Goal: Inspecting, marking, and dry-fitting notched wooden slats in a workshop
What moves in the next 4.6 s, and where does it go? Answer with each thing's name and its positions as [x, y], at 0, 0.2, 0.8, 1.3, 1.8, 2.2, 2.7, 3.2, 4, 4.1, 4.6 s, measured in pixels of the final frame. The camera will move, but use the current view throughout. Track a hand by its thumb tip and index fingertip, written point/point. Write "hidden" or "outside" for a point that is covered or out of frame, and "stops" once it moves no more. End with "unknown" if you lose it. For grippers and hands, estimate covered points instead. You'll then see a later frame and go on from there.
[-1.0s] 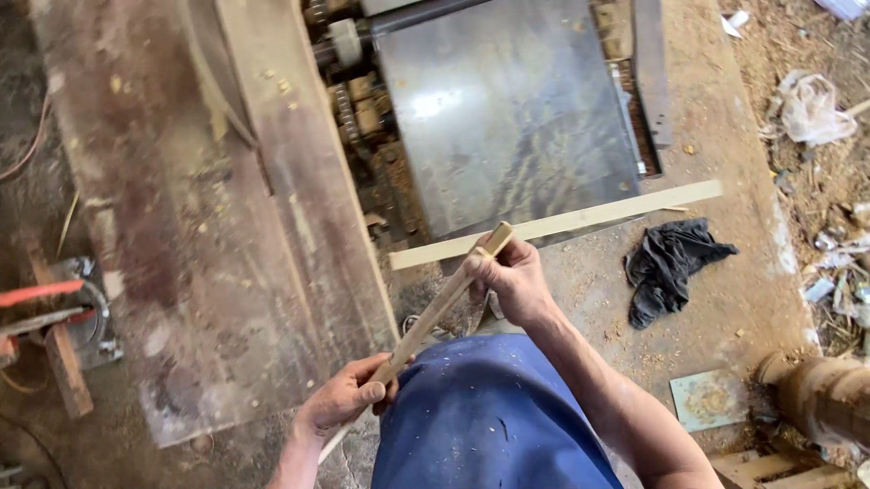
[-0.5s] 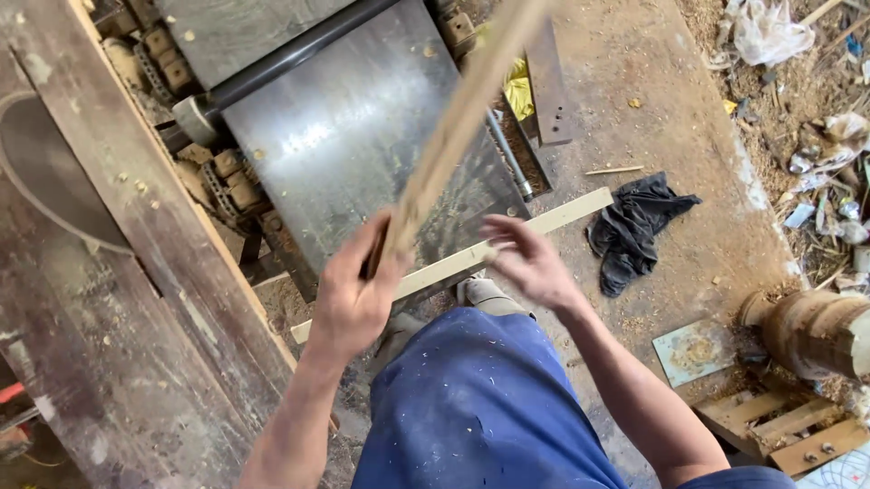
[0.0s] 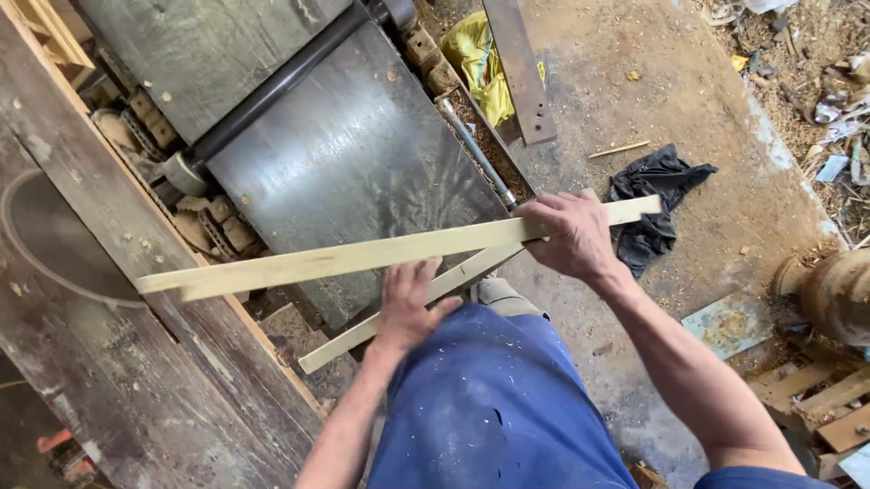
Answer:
notched pale wooden slat: [401, 249] [451, 224] [438, 247] [447, 273] [439, 272] [436, 272] hidden hidden hidden hidden hidden
notched pale wooden slat: [455, 277] [451, 288] [445, 273] [444, 219] [470, 271] [444, 279] [452, 266] [444, 269] [445, 271] [443, 270] [471, 256]
left hand: [458, 300]/[438, 261] [455, 301]/[446, 276] [437, 291]/[431, 271] [416, 255]/[400, 236] [441, 306]/[428, 287] [430, 303]/[421, 285] [441, 288]/[432, 268] [434, 287]/[423, 271] [432, 290]/[422, 272] [432, 289]/[423, 272] [428, 287]/[419, 279]
right hand: [523, 235]/[518, 220] [524, 218]/[517, 201] [504, 230]/[493, 220] [485, 270]/[477, 249] [462, 272]/[454, 260] [558, 259]/[559, 255] [603, 204]/[614, 190] [595, 201]/[603, 193] [589, 208]/[601, 191] [589, 209]/[600, 192] [600, 210]/[604, 194]

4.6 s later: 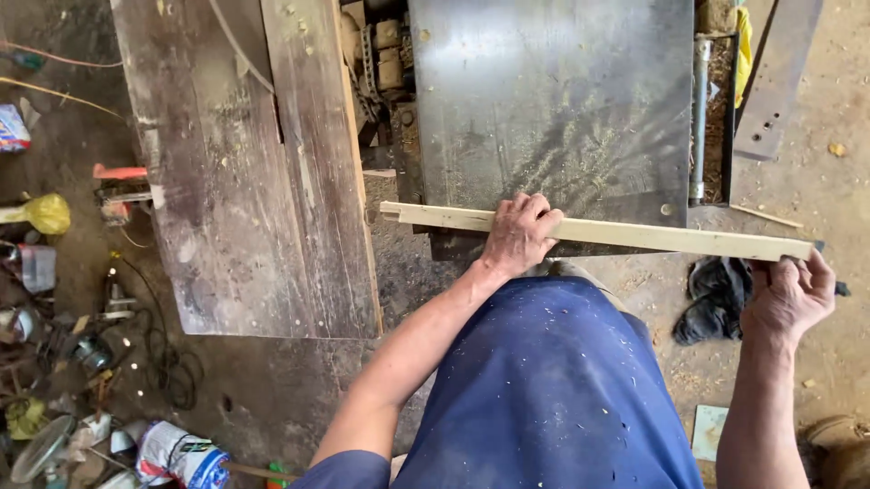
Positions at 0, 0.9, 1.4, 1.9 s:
notched pale wooden slat: [598, 232] [581, 232] [571, 236] [588, 243]
left hand: [551, 236]/[552, 223] [470, 242]/[467, 198] [382, 216]/[385, 199] [406, 201]/[425, 171]
right hand: [779, 265]/[801, 251] [792, 253]/[803, 258] [795, 266]/[795, 280] [805, 320]/[810, 314]

